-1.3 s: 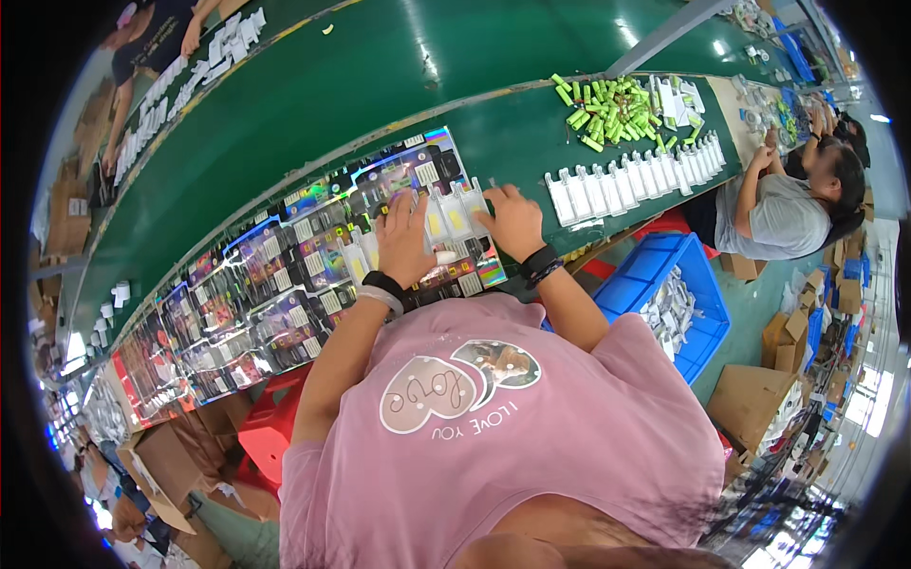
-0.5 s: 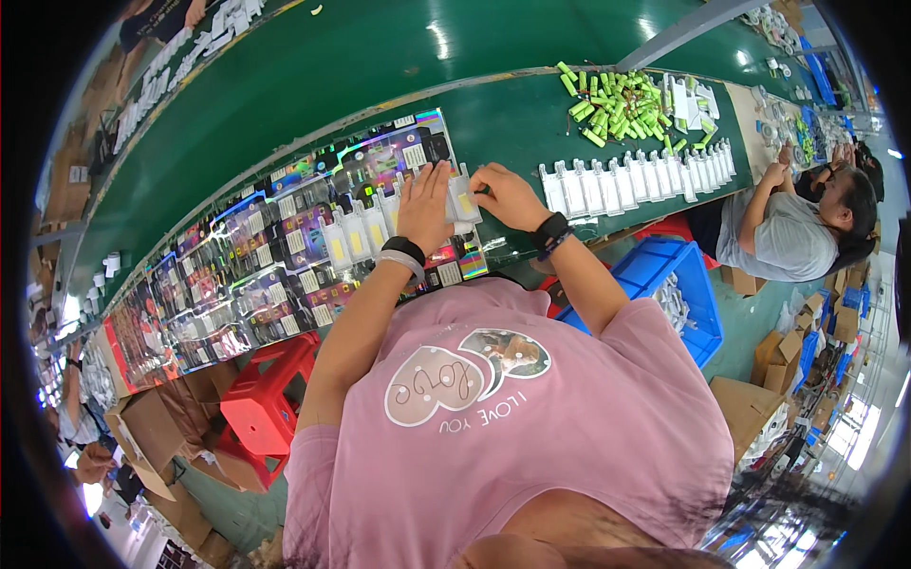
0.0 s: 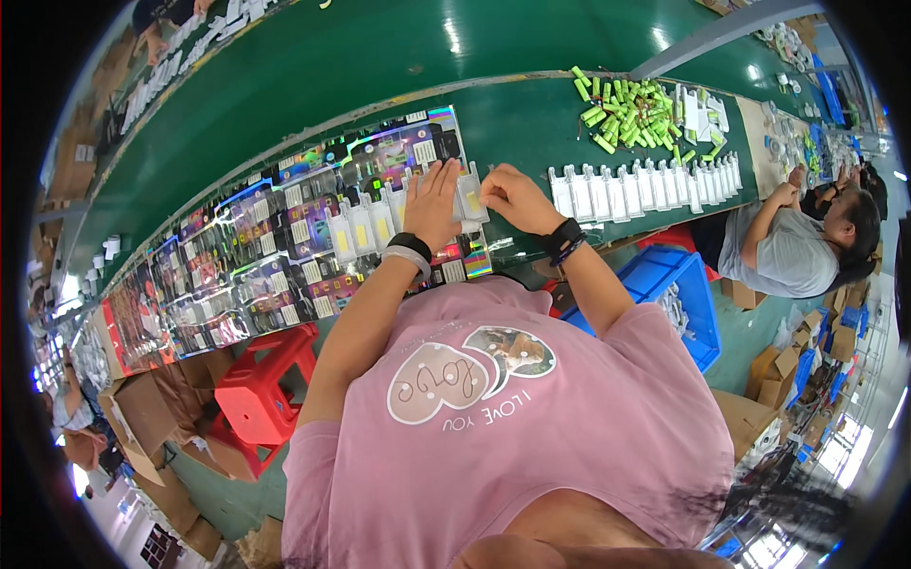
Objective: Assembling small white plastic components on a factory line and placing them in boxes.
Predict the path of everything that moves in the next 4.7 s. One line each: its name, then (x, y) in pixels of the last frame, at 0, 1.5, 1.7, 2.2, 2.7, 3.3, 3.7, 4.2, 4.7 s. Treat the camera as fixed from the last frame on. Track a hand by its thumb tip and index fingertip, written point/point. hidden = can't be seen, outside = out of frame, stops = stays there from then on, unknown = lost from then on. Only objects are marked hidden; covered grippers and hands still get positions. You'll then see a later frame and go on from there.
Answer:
yellow adhesive backing strips: hidden hidden hidden (468, 182) (451, 196) (427, 188) (436, 196) (447, 199) (459, 203)
left hand: (463, 223)/(456, 163) (440, 221)/(438, 165) (438, 222)/(436, 167) (424, 226)/(413, 167) (420, 226)/(417, 171) unknown
right hand: (482, 202)/(485, 197) (447, 188)/(451, 186) (451, 196)/(455, 190) (467, 179)/(453, 180) (432, 186)/(429, 190) (429, 194)/(432, 191) (433, 200)/(437, 196) (432, 193)/(434, 188) (448, 201)/(445, 199)

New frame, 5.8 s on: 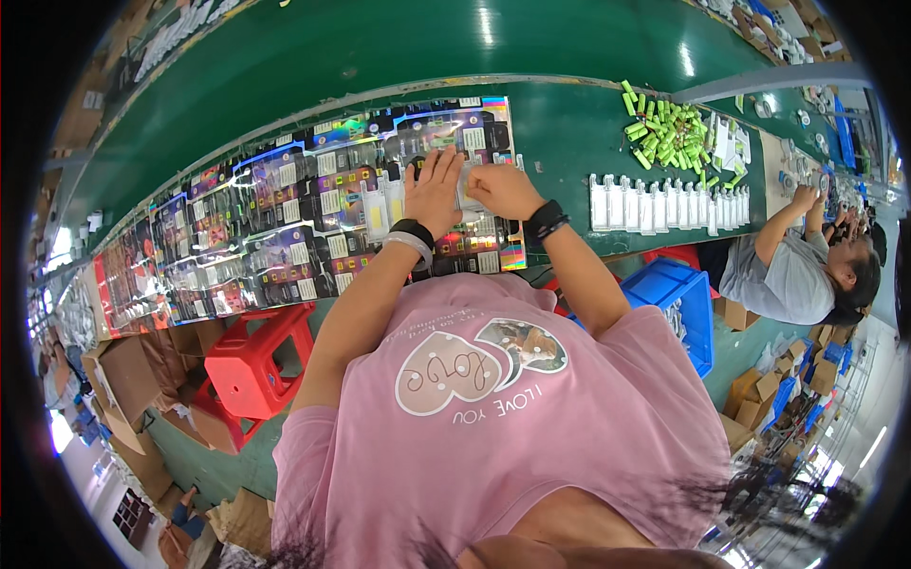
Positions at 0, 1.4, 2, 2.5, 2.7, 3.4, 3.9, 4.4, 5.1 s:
yellow adhesive backing strips: hidden hidden hidden (477, 199) (459, 195) (447, 216) (438, 232) hidden hidden
left hand: (453, 214)/(460, 157) (438, 227)/(435, 162) (438, 226)/(438, 161) (431, 224)/(426, 156) (416, 223)/(416, 163) (421, 229)/(418, 167) (418, 228)/(417, 165) (401, 232)/(396, 169) (396, 228)/(396, 168)
right hand: (474, 191)/(479, 186) (448, 194)/(453, 193) (450, 194)/(455, 192) (468, 200)/(456, 195) (458, 190)/(437, 187) (428, 197)/(430, 192) (445, 224)/(443, 225) (409, 194)/(411, 192) (417, 219)/(417, 217)

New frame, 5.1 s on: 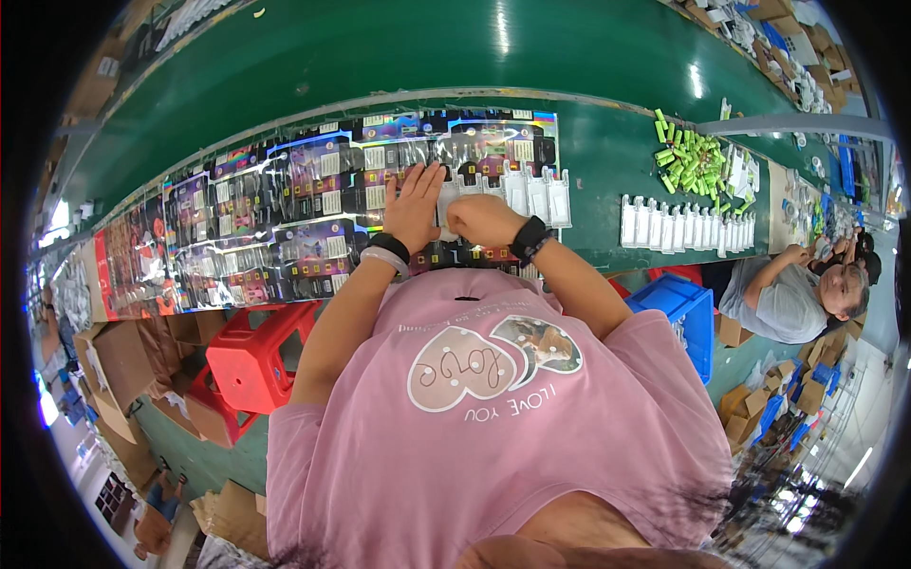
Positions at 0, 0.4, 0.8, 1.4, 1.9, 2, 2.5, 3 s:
yellow adhesive backing strips: hidden (490, 214) (501, 238) (514, 266) (523, 288) (538, 292) (596, 281) hidden
left hand: (434, 229)/(441, 170) (424, 244)/(423, 175) (417, 245)/(418, 179) (403, 236)/(410, 178) (439, 241)/(442, 171) (447, 240)/(454, 170) (476, 246)/(487, 176) (474, 252)/(485, 174)
right hand: (458, 222)/(457, 220) (476, 207)/(468, 209) (422, 212)/(426, 206) (415, 224)/(421, 221) (525, 283)/(527, 281) (541, 291)/(540, 290) (604, 274)/(599, 276) (623, 254)/(622, 253)

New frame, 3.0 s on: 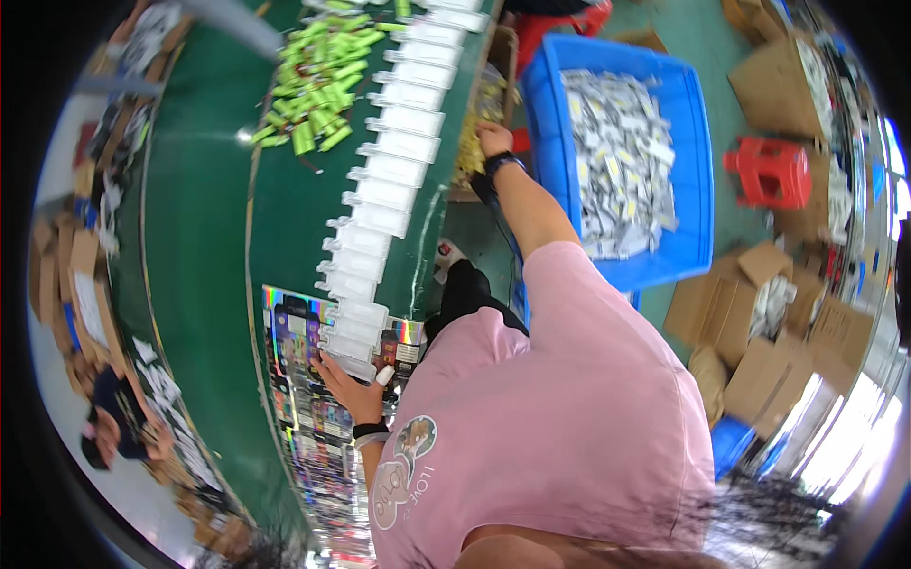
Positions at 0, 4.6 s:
left hand: (391, 367)/(321, 348) (352, 362)/(327, 354)
right hand: (482, 127)/(482, 125) (568, 247)/(595, 223)

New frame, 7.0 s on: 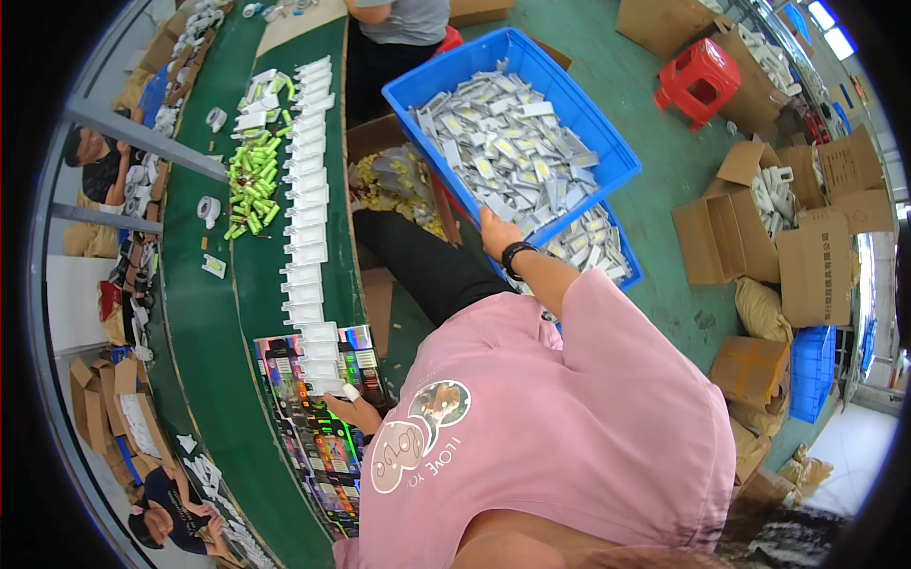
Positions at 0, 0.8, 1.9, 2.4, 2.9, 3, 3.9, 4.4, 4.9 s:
large blue plastic bin of white parts: (510, 141) (510, 140) (501, 142) (494, 150) (488, 141) (478, 143) (310, 160) stops
white lamp assembly with green battery and round head: (212, 249) (212, 249) (212, 249) (212, 249) (212, 249) (212, 249) (213, 310) (224, 328) (261, 402)
right hand: (487, 238)/(488, 218) (488, 236)/(490, 219) (487, 230)/(495, 214) (494, 232)/(497, 210) (502, 234)/(504, 209) (496, 226)/(495, 197) (227, 298)/(215, 301) (226, 315)/(228, 314) (279, 388)/(276, 396)

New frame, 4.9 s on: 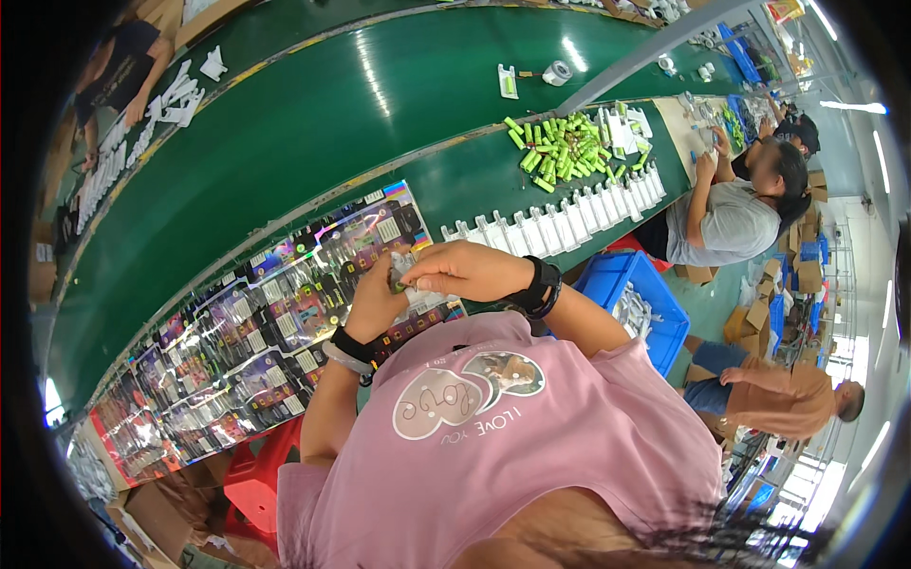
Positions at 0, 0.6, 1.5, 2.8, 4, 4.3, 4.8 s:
white lamp assembly with green battery and round head: (401, 270) (424, 269) (451, 260) (454, 270) (459, 274) (464, 263) (402, 222)
left hand: (421, 290)/(406, 249) (410, 294)/(400, 261) (430, 240)/(436, 231) (452, 279)/(436, 238) (429, 280)/(424, 247) (417, 267)/(419, 242) (382, 226)/(380, 209)
right hand: (425, 290)/(408, 282) (429, 274)/(433, 262) (469, 231)/(471, 218) (462, 268)/(466, 262) (459, 284)/(456, 275) (456, 277)/(460, 271) (467, 201)/(467, 185)

